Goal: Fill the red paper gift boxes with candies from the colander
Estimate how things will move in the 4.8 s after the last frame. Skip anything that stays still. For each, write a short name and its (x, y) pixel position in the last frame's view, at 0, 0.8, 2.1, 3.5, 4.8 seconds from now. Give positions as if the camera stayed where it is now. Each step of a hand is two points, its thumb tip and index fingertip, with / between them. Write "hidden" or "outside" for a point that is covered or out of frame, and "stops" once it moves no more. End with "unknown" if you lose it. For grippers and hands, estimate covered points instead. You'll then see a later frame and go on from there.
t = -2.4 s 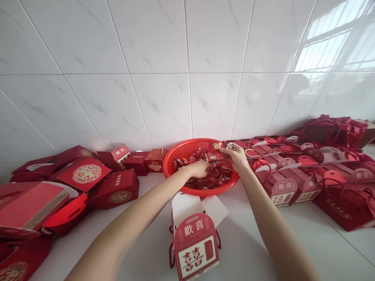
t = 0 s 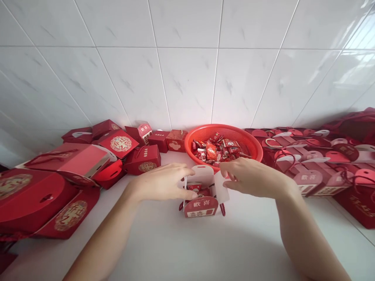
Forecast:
red gift box with double-happiness label: (201, 195) (201, 200) (200, 201) (356, 205) hidden
left hand: (196, 196)/(194, 178) (195, 196)/(209, 167) (198, 199)/(200, 185) (205, 168)/(209, 155) (163, 141)/(165, 136)
right hand: (225, 181)/(226, 181) (211, 195)/(209, 202) (215, 194)/(215, 185) outside unknown

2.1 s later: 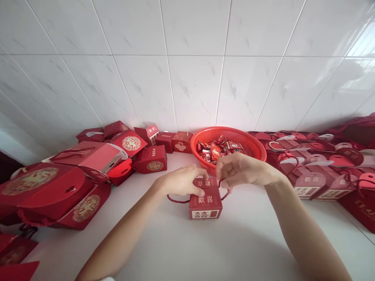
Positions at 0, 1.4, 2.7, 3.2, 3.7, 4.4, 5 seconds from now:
red gift box with double-happiness label: (205, 198) (358, 207) hidden (357, 209) stops
red gift box with gold emblem and cord handles: (151, 159) (151, 159) (151, 159) (154, 166) (209, 205) (224, 207) (227, 208)
left hand: (204, 195)/(206, 183) (214, 164)/(216, 153) (172, 140)/(173, 136) (161, 171)/(165, 149) (216, 168)/(213, 179) (219, 188)/(218, 196) (228, 207)/(218, 197)
right hand: (221, 189)/(221, 182) outside unknown

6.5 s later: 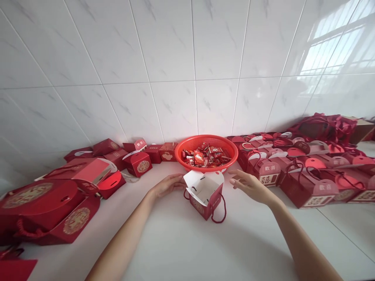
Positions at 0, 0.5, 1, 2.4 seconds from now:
right hand: (229, 179)/(226, 176) (228, 185)/(225, 181) (231, 188)/(227, 185) (231, 208)/(223, 198)

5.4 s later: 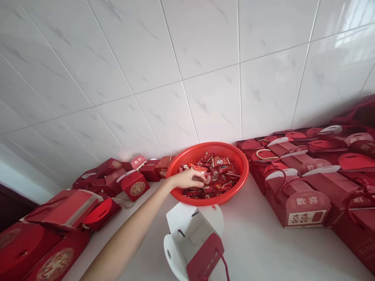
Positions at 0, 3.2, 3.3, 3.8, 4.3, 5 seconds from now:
left hand: (204, 187)/(207, 185) (198, 193)/(202, 192) (198, 192)/(202, 191) (203, 194)/(206, 193) (199, 186)/(202, 186) (204, 175)/(208, 163)

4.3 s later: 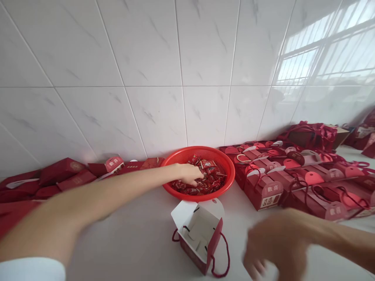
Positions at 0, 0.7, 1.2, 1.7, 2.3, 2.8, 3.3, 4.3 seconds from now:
handful of wrapped candies: hidden (205, 164) (209, 163) (211, 161) stops
left hand: (195, 185)/(197, 185) (198, 175)/(200, 164) (194, 165)/(198, 163) (199, 183)/(198, 175) (191, 180)/(194, 178) (197, 186)/(195, 180) (197, 160)/(196, 154) (202, 163)/(201, 152)

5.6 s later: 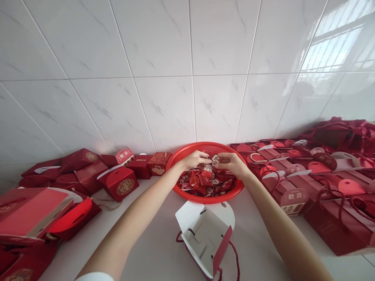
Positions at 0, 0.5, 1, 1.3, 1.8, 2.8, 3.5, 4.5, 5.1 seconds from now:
handful of wrapped candies: (216, 160) (219, 158) (219, 159) (221, 160) (224, 157) (225, 158) (225, 158) (225, 155) (220, 160)
left hand: (215, 163)/(212, 164) (215, 165)/(216, 163) (216, 167)/(216, 168) (217, 168)/(216, 170) (212, 157)/(213, 157) (201, 179)/(209, 159) (201, 165)/(204, 167) (209, 161)/(209, 159) (199, 165)/(203, 158)
right hand: (213, 166)/(212, 161) (216, 160)/(218, 157) (216, 155)/(219, 157) (218, 156)/(223, 158) (221, 152)/(226, 154) (220, 152)/(224, 155) (221, 151)/(226, 154) (223, 148)/(225, 150) (220, 150)/(222, 153)

